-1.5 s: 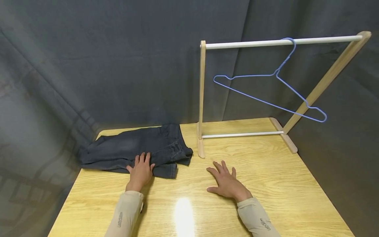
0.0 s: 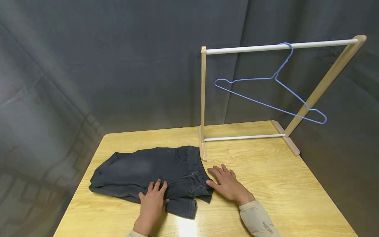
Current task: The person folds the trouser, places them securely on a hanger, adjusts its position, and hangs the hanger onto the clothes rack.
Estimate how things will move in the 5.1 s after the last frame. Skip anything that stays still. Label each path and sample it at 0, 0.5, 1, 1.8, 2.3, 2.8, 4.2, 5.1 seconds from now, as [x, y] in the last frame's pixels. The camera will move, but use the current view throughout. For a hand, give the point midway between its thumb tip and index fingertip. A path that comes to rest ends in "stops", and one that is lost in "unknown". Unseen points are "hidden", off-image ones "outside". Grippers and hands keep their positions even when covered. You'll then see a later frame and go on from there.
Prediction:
dark denim trousers: [152, 176] [152, 178] [152, 176] [150, 175] [151, 175] [155, 174] [193, 175] [194, 175]
left hand: [169, 194] [170, 197] [171, 197] [128, 180] [89, 188] [94, 186] [151, 172] [148, 167]
right hand: [210, 177] [207, 179] [199, 175] [194, 173] [193, 171] [204, 165] [247, 162] [248, 161]

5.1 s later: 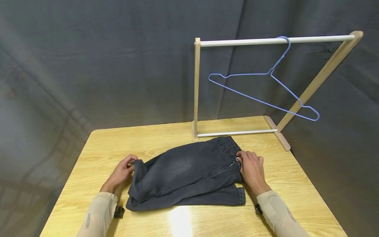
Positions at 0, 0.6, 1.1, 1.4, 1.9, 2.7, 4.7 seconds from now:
dark denim trousers: [187, 173] [186, 169] [183, 171] [182, 172] [183, 173] [182, 177] [201, 163]
left hand: [140, 165] [114, 158] [116, 158] [113, 166] [111, 191] [94, 179] [124, 175]
right hand: [241, 158] [255, 157] [251, 159] [251, 159] [251, 159] [264, 160] [246, 156]

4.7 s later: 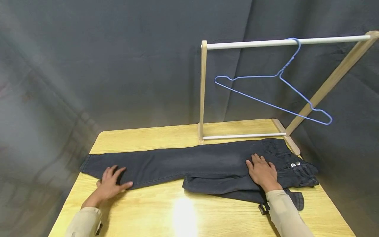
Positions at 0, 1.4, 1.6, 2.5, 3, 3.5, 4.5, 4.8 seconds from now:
left hand: [131, 177] [115, 182] [120, 175] [157, 171] [188, 182] [187, 186] [173, 184] [177, 185]
right hand: [254, 160] [253, 160] [253, 160] [217, 172] [223, 186] [234, 177] [234, 174] [219, 181]

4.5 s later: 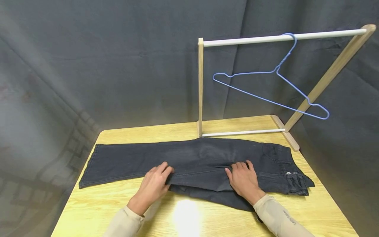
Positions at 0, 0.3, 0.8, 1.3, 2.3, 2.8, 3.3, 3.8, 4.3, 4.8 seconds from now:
left hand: [173, 181] [177, 182] [173, 182] [171, 177] [144, 177] [131, 186] [123, 186] [104, 182] [136, 187] [131, 205]
right hand: [233, 171] [219, 177] [223, 181] [227, 180] [231, 179] [233, 181] [235, 181] [235, 181] [238, 184] [242, 182]

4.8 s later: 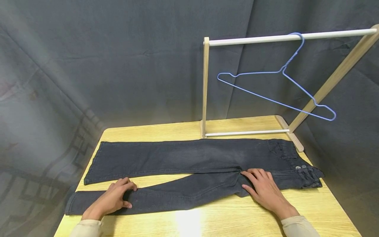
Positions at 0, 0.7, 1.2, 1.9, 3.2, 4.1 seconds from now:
left hand: [135, 202] [132, 195] [123, 185] [126, 190] [89, 178] [150, 184]
right hand: [246, 182] [247, 191] [262, 176] [267, 176] [284, 177] [273, 183]

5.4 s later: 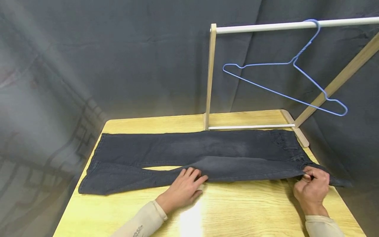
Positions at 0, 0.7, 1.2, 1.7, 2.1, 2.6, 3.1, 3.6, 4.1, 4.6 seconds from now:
left hand: [208, 186] [195, 170] [154, 176] [108, 179] [79, 177] [115, 172] [120, 172] [118, 181] [90, 174] [81, 141]
right hand: [315, 176] [311, 174] [311, 174] [314, 174] [307, 170] [289, 166] [282, 161] [287, 170] [293, 172] [293, 173]

